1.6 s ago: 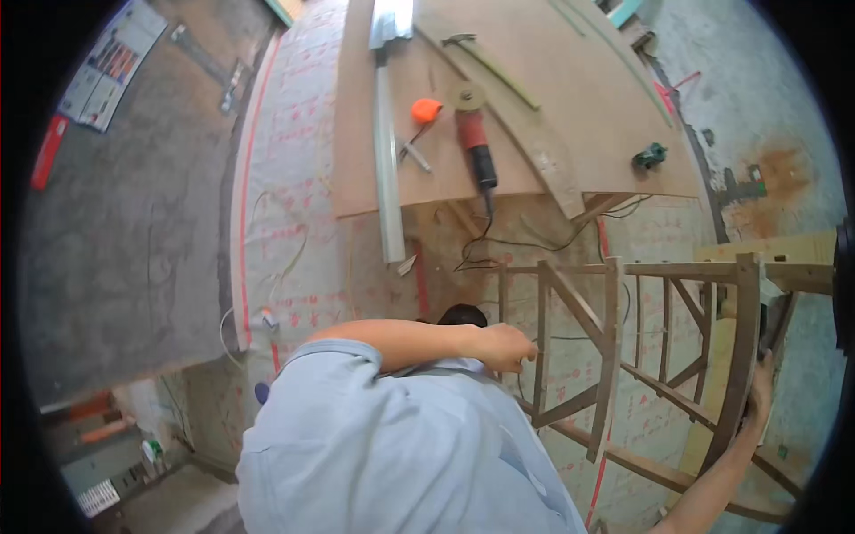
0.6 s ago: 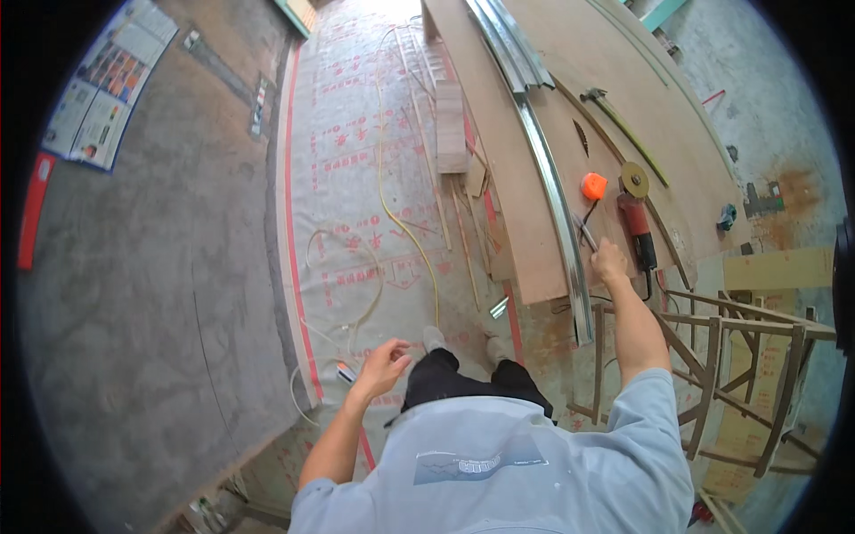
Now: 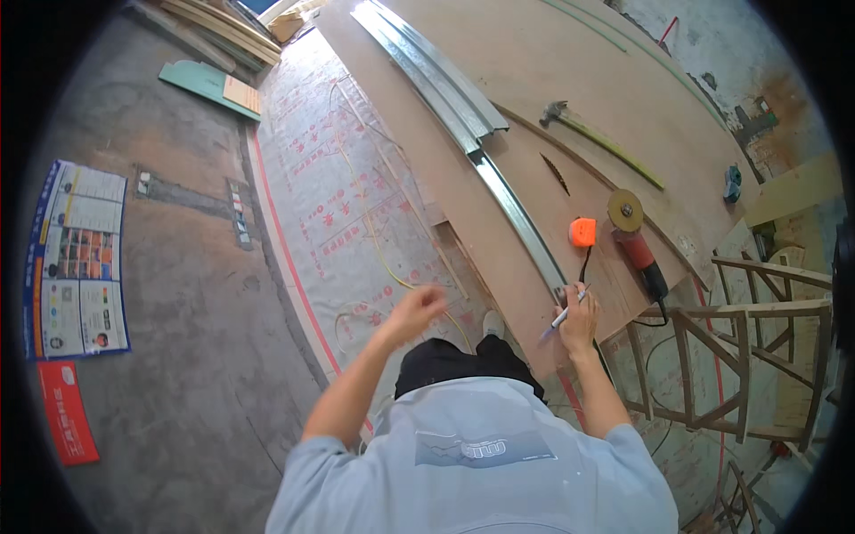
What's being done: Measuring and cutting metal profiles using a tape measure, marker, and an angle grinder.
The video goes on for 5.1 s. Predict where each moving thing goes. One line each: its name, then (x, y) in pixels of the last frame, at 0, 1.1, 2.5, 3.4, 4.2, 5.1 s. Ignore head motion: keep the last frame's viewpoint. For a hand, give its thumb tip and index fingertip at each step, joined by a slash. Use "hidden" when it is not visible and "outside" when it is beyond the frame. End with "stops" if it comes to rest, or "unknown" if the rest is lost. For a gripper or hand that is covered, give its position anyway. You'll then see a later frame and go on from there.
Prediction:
white marker pen: (561, 318) (490, 223) (489, 165) (464, 135) (527, 358) (523, 392)
orange tape measure: (583, 232) (583, 232) (583, 232) (583, 232) (583, 232) (575, 202)
silver metal channel profile: (538, 254) (516, 228) (487, 233) (480, 187) (496, 191) (496, 191)
silver metal channel profile: (421, 76) (448, 68) (432, 94) (432, 89) (472, 268) (507, 298)
left hand: (444, 306)/(445, 295) (485, 104)/(486, 103) (434, 169)/(440, 156) (394, 80)/(409, 82) (463, 207)/(471, 217) (567, 214)/(578, 207)
right hand: (556, 310)/(565, 288) (495, 223)/(502, 211) (489, 170)/(508, 148) (470, 138)/(489, 122) (511, 355)/(540, 336) (520, 372)/(550, 379)

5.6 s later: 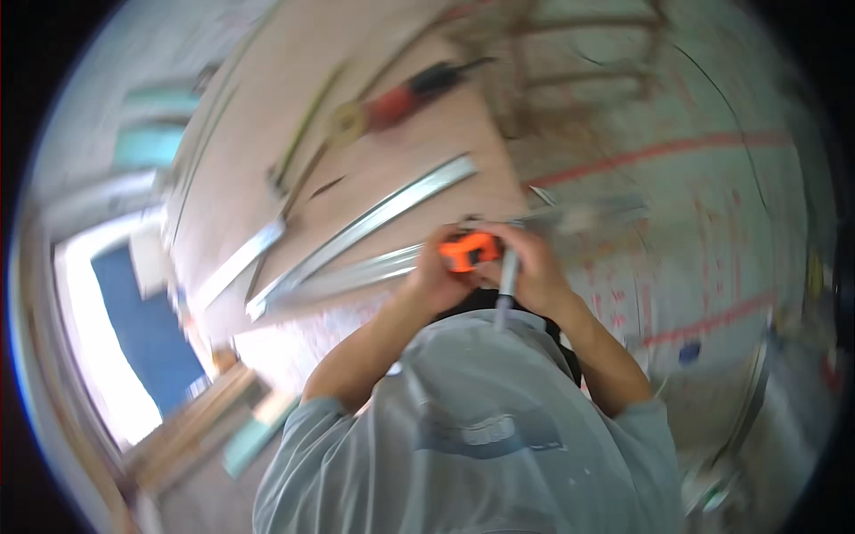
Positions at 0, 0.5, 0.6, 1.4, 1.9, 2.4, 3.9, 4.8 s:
white marker pen: (508, 283) (473, 279) (453, 274) (492, 243) (451, 262) (439, 271) (366, 285) (356, 287)
orange tape measure: (469, 251) (424, 285) (408, 292) (303, 321) (298, 316) (291, 321) (284, 313) (286, 312)
silver metal channel profile: (434, 254) (434, 254) (434, 254) (453, 238) (430, 247) (419, 253) (369, 277) (369, 277)
left hand: (452, 222)/(478, 230) (439, 253)/(437, 239) (414, 267)/(419, 258) (302, 306)/(310, 308) (295, 301)/(300, 297) (291, 303)/(299, 305) (301, 304)/(306, 300) (302, 302)/(308, 298)
right hand: (481, 269)/(485, 228) (438, 272)/(437, 248) (424, 273)/(421, 241) (494, 238)/(468, 219) (451, 254)/(425, 243) (438, 262)/(419, 249) (362, 275)/(365, 274) (352, 279)/(354, 277)

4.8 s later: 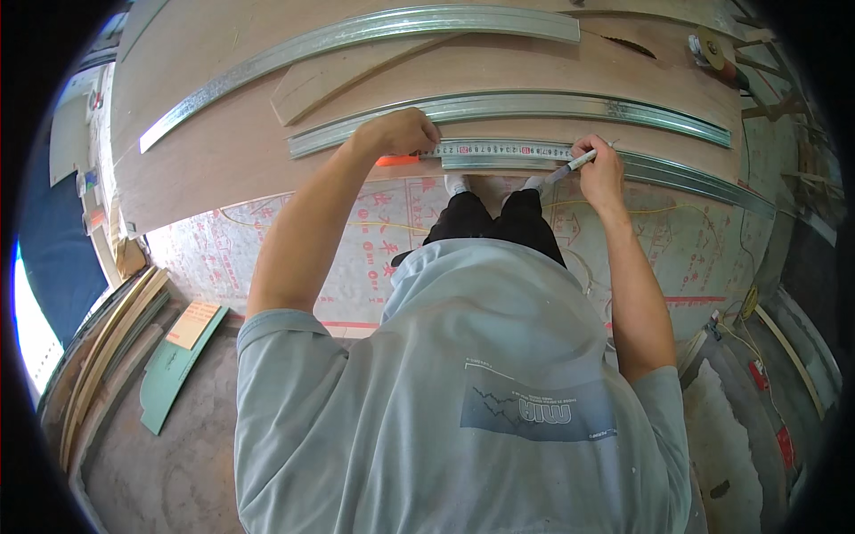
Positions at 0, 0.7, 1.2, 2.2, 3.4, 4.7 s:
white marker pen: (576, 163) (578, 164) (582, 170) (599, 194) (621, 204) (595, 70)
orange tape measure: (398, 156) (404, 160) (407, 162) (406, 159) (388, 170) (436, 72)
red and black angle grinder: (719, 65) (719, 65) (719, 65) (719, 65) (719, 65) (683, 48)
silver metal channel profile: (615, 163) (615, 163) (615, 163) (615, 163) (615, 163) (658, 179)
left hand: (431, 149)/(432, 147) (434, 149)/(436, 149) (434, 151)/(438, 150) (421, 151)/(414, 154) (417, 166)/(414, 164) (587, 190)/(604, 148)
right hand: (576, 150)/(577, 149) (576, 149)/(580, 149) (581, 152)/(585, 148) (581, 166)/(584, 160) (604, 164)/(602, 159) (696, 70)/(695, 49)

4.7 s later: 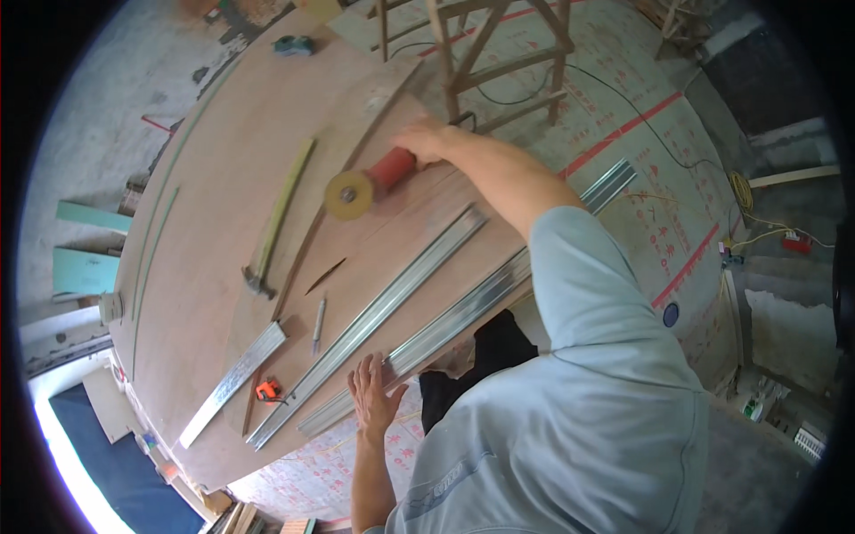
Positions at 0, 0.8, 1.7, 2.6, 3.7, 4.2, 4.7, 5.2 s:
red and black angle grinder: (389, 171) (701, 234) (330, 434) (275, 506) (316, 493) (320, 488) (307, 480) (313, 479)
silver metal channel profile: (370, 318) (370, 318) (370, 318) (364, 323) (465, 271) (468, 280) (518, 253) (504, 265)
silver metal channel profile: (474, 304) (456, 313) (368, 393) stops
left hand: (401, 388)/(381, 358) (426, 354)/(408, 329) (376, 422)/(384, 417) (282, 497)/(284, 480) (323, 490)/(323, 472) (330, 484)/(332, 467) (317, 480)/(320, 462) (323, 480)/(325, 459)
right hand: (424, 163)/(406, 146) (692, 248)/(703, 236) (459, 451)/(453, 450) (343, 367)/(340, 358) (507, 285)/(484, 260) (497, 292)/(472, 268) (541, 261)/(513, 242) (509, 284)/(477, 268)

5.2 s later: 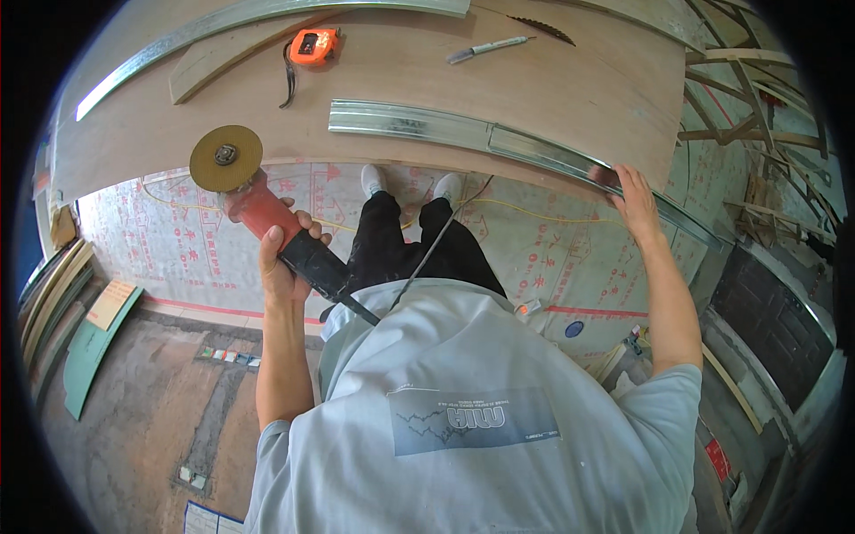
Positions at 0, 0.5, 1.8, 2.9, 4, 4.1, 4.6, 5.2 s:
red and black angle grinder: (267, 218) (271, 221) (244, 182) (217, 206) (235, 204) (247, 209) (265, 208) (292, 207)
left hand: (274, 229)/(291, 200) (278, 233)/(293, 205) (232, 189)/(263, 162) (215, 210)/(236, 189) (233, 212)/(253, 194) (248, 215)/(268, 196) unknown
right hand: (614, 198)/(616, 166) (613, 196)/(613, 164) (344, 241)/(337, 259) (394, 136)/(390, 106) (518, 170)/(536, 127) (540, 173)/(551, 137) (533, 168)/(538, 134) (609, 193)/(609, 160)

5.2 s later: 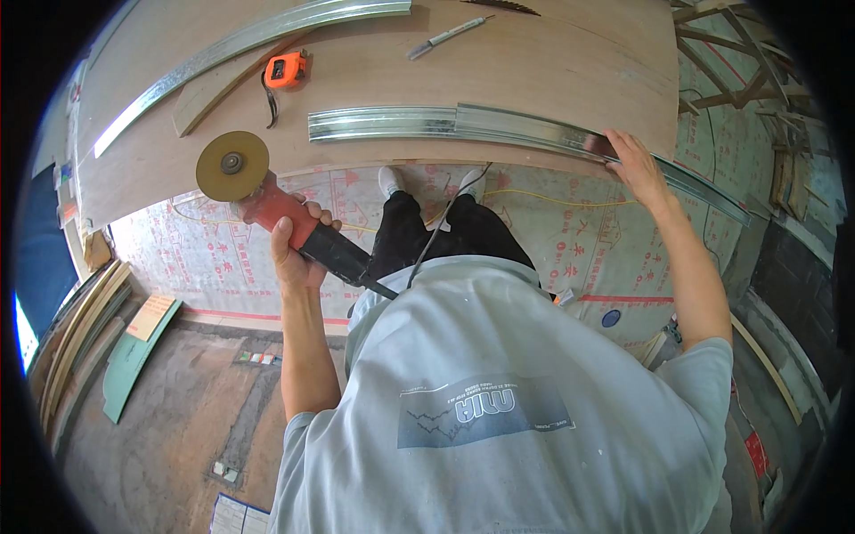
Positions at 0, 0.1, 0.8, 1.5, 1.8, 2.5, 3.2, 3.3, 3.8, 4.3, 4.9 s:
red and black angle grinder: (281, 215) (282, 214) (284, 205) (318, 224) (314, 228) (310, 228) (341, 249) (337, 248) (329, 240) (325, 235) (320, 230)
silver metal channel profile: (615, 151) (616, 152) (632, 165) (639, 158) (636, 122) (658, 119) (636, 146) (635, 149) (631, 151) (629, 151) (622, 153)
left hand: (282, 221)/(298, 199) (282, 222)/(298, 199) (283, 214)/(300, 192) (324, 232)/(336, 207) (320, 234)/(329, 212) (317, 231)/(328, 211) (348, 252)/(353, 229) (346, 251)/(352, 229) (332, 242)/(342, 222) unknown
right hand: (614, 166)/(607, 130) (613, 165)/(607, 130) (612, 167)/(619, 144) (609, 164)/(620, 127) (637, 142)/(632, 111) (695, 135)/(648, 143) (612, 156)/(612, 122) (610, 156)/(610, 123) (608, 159)/(607, 125) stops

